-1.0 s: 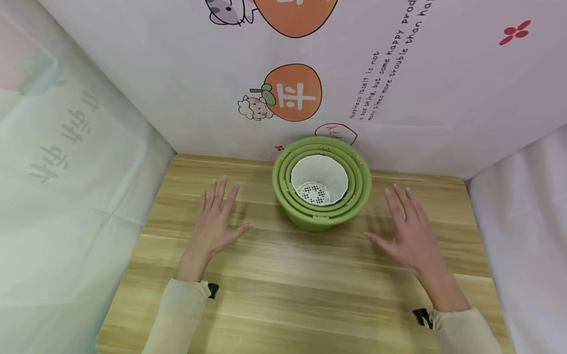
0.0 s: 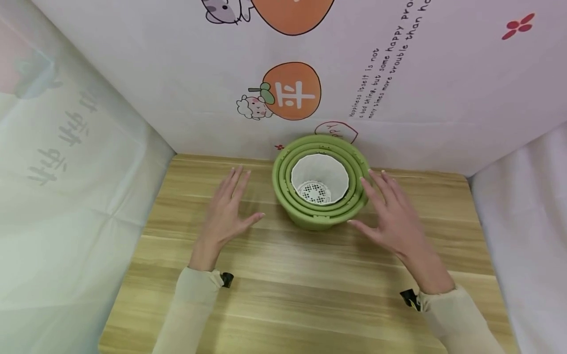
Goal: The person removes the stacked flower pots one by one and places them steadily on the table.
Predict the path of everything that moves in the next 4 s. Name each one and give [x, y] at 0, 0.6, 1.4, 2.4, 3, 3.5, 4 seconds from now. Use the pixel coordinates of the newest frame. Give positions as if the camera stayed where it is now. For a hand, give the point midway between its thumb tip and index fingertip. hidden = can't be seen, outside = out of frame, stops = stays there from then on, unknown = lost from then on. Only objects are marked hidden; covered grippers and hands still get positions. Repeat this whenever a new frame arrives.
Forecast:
left hand: [261, 193] [273, 190] [287, 192] [294, 187] [297, 180] stops
right hand: [362, 202] [346, 195] [336, 197] [333, 204] stops

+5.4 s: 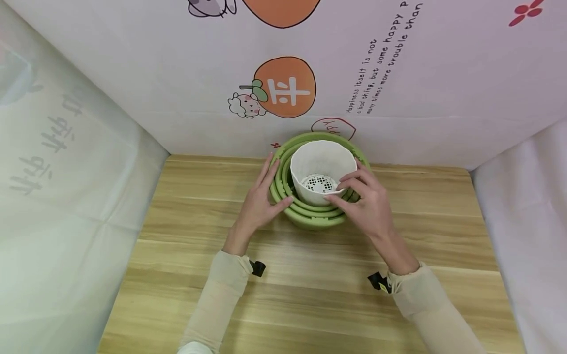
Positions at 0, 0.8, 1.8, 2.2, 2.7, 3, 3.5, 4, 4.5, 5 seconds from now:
small white flower pot: [323, 173] [329, 164] [351, 153] [365, 149] [381, 149] [392, 146] [407, 147] [420, 150] [420, 158] [414, 167]
right hand: [340, 196] [346, 187] [369, 177] [383, 176] [397, 173] [409, 171] [422, 168] [435, 172] [433, 178] [425, 187]

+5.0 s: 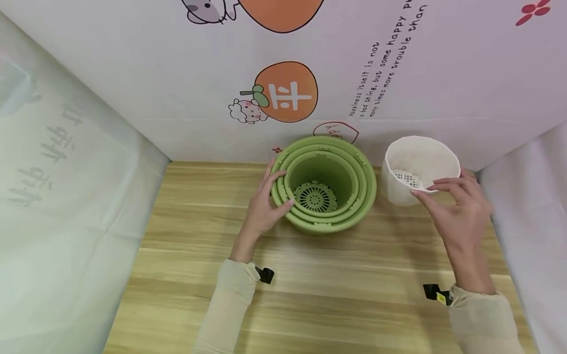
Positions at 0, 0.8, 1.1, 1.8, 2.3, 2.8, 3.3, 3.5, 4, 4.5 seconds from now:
small white flower pot: [419, 170] [426, 173] [429, 174] stops
right hand: [431, 190] [439, 193] [442, 193] [440, 195] [440, 197] [441, 198] [443, 198] [444, 197] [446, 196] [443, 193]

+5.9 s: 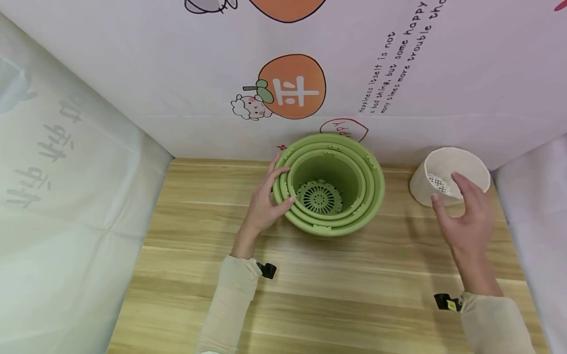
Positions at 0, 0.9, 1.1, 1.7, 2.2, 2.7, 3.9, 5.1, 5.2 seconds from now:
right hand: [448, 186] [424, 188] [418, 188] [399, 191] [387, 198] [374, 200] [358, 205] [350, 210] [350, 211]

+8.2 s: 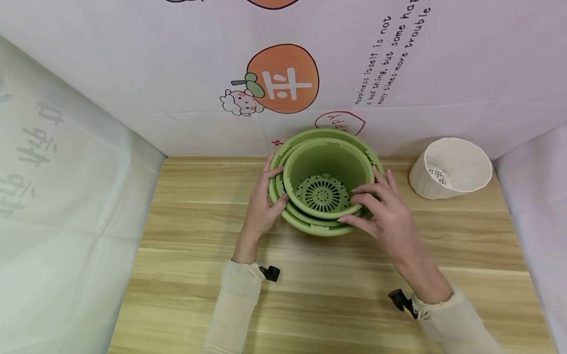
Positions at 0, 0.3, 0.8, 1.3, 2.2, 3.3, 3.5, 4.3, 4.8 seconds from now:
small green flower pot: [329, 179] [327, 179] [331, 176] [337, 174] [340, 168] [350, 156] [354, 155] [401, 148] [421, 149]
right hand: [353, 213] [352, 214] [355, 209] [362, 203] [366, 197] [383, 194] [386, 195] [431, 192] [448, 191]

